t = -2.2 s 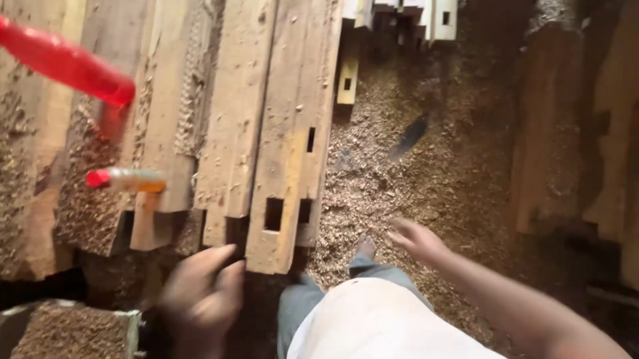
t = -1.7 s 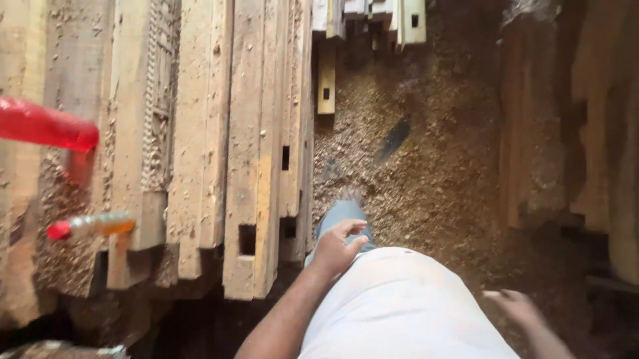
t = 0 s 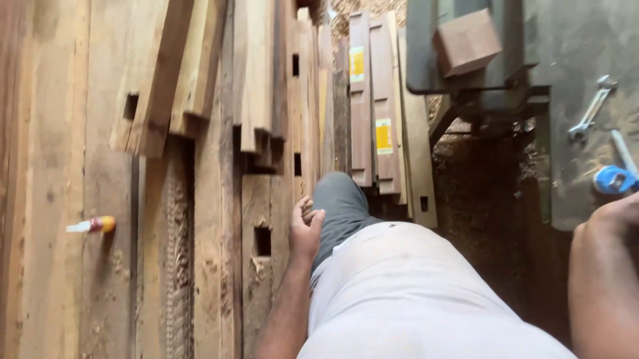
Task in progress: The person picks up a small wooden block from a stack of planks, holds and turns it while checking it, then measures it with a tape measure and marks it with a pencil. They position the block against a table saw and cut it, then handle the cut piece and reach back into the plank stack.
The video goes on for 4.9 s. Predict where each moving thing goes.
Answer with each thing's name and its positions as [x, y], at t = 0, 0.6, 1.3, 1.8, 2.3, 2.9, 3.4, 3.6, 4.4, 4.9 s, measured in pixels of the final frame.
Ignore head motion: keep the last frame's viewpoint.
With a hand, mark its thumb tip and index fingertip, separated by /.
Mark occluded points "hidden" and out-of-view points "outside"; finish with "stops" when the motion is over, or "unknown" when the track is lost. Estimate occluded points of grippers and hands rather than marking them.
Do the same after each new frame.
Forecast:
small grooved wooden block: [466, 43] [466, 43] [504, 33] outside outside outside outside outside [443, 25] [482, 168]
left hand: [323, 212]/[310, 198] [462, 83]/[447, 41] [487, 57]/[477, 16] [484, 14]/outside outside outside outside outside [408, 44]/[433, 37] [445, 152]/[475, 171]
right hand: [638, 190]/outside [638, 206]/outside [619, 208]/[638, 213] [607, 206]/[628, 212] [616, 212]/[634, 217] [613, 215]/[636, 221] [607, 217]/[630, 222] [612, 211]/[631, 220] [606, 216]/[616, 220] [576, 224]/[589, 206]

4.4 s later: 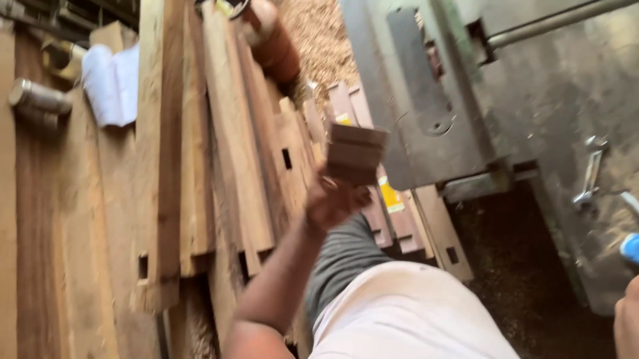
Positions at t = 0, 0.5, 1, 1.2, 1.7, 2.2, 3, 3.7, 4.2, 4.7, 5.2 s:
small grooved wooden block: [354, 154] [436, 303] outside outside outside stops
left hand: [330, 176]/[352, 160] [399, 285]/[435, 302] outside/[451, 351] outside/[432, 343] outside/[414, 344] outside/[410, 345] outside/[414, 344] stops
right hand: [628, 265]/outside [575, 333]/[585, 298] outside outside outside outside outside stops

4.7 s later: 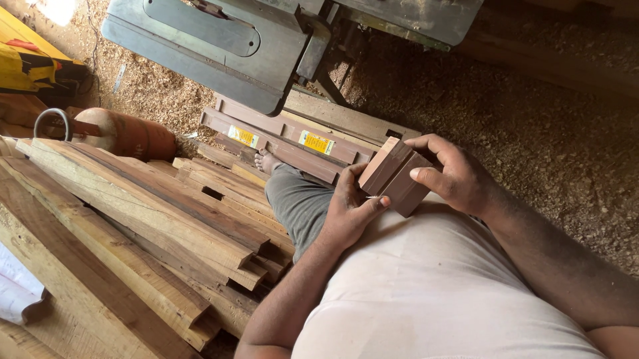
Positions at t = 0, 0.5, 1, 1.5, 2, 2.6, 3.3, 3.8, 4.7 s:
small grooved wooden block: [398, 177] [398, 177] [398, 176] [400, 174] [399, 172] [383, 180] [386, 144] [379, 101] [379, 85]
left hand: [388, 198]/[369, 165] [387, 198]/[368, 165] [389, 198]/[369, 165] [390, 196]/[370, 163] [391, 195]/[369, 162] [374, 164]/[367, 139] [376, 150]/[369, 140] [378, 116]/[361, 104] [380, 94]/[360, 87]
right hand: [416, 173]/[410, 145] [415, 172]/[409, 145] [415, 172]/[410, 145] [417, 170]/[411, 144] [417, 169]/[410, 144] [399, 208]/[396, 169] [406, 162]/[397, 144] outside outside

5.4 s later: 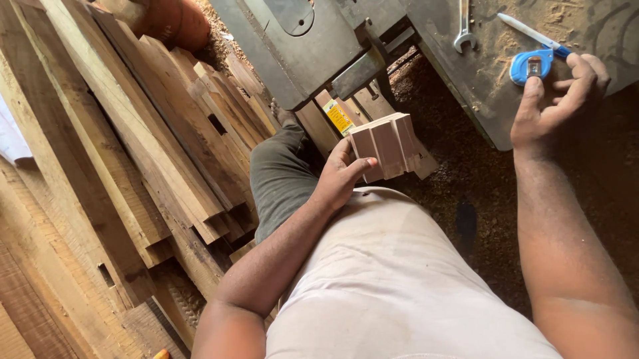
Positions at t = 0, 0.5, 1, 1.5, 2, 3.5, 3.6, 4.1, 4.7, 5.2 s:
small grooved wooden block: [383, 148] [386, 147] [384, 145] [375, 147] [384, 159] [379, 153] [380, 150] [410, 150] [457, 89] [517, 104]
blue and white tape measure: [531, 67] [531, 67] [531, 67] [531, 67] [531, 67] [531, 67] [531, 67] [531, 67] [550, 80] [577, 141]
left hand: [372, 161]/[369, 134] [370, 156]/[374, 141] [365, 151]/[374, 145] [354, 153]/[362, 152] [375, 193]/[357, 153] [368, 181]/[354, 148] [366, 169]/[361, 143] [396, 178]/[386, 140] [448, 117]/[427, 89] [529, 74]/[503, 71]
right hand: [535, 87]/[568, 63] [536, 88]/[568, 62] [536, 93]/[565, 64] [537, 87]/[572, 65] [426, 161]/[435, 153] [420, 176]/[423, 173] [431, 176]/[432, 177] [533, 94]/[584, 64] [543, 93]/[577, 75] [597, 135]/[586, 114]

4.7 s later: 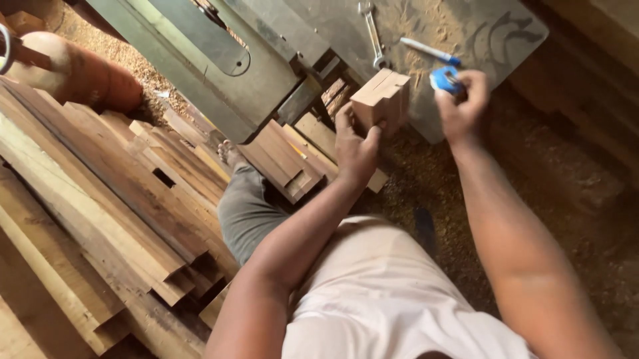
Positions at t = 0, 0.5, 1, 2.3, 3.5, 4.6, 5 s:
small grooved wooden block: [381, 101] [433, 105] [426, 91] [434, 81] stops
blue and white tape measure: [446, 81] [475, 123] [466, 140] [395, 141] [452, 82] stops
left hand: [377, 124]/[354, 104] [431, 79]/[412, 80] [406, 101]/[388, 76] [392, 151]/[385, 132] [430, 69]/[422, 84] [435, 66]/[424, 83] [434, 68]/[426, 80]
right hand: [447, 92]/[467, 74] [490, 117]/[480, 103] [486, 128]/[469, 124] [438, 150]/[444, 146] [493, 82]/[495, 77] stops

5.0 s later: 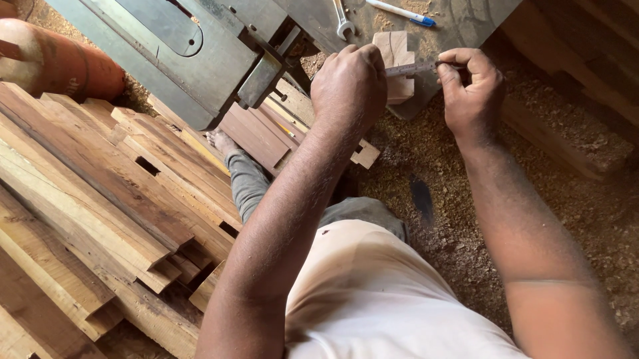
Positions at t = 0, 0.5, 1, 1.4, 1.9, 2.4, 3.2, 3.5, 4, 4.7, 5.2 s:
small grooved wooden block: [394, 65] [394, 65] [394, 65] [394, 65] [394, 65] [394, 65] [394, 65] [414, 87] [382, 135] [217, 121] [214, 68]
blue and white tape measure: [391, 72] [393, 72] [388, 112] [471, 55] [434, 32] [441, 42] [454, 61] [448, 58] stops
left hand: [376, 57]/[371, 69] [375, 57]/[373, 70] [413, 111]/[398, 66] [316, 166]/[317, 156] [202, 94]/[214, 99] [228, 74]/[234, 84] [369, 169]/[359, 143] [403, 140]/[387, 90] [356, 191]/[345, 150] [188, 135]/[177, 132] [205, 86]/[184, 83]
right hand: [442, 65]/[443, 59] [444, 65]/[445, 58] [453, 118]/[445, 89] [461, 48]/[471, 42] [404, 29]/[413, 16] unknown

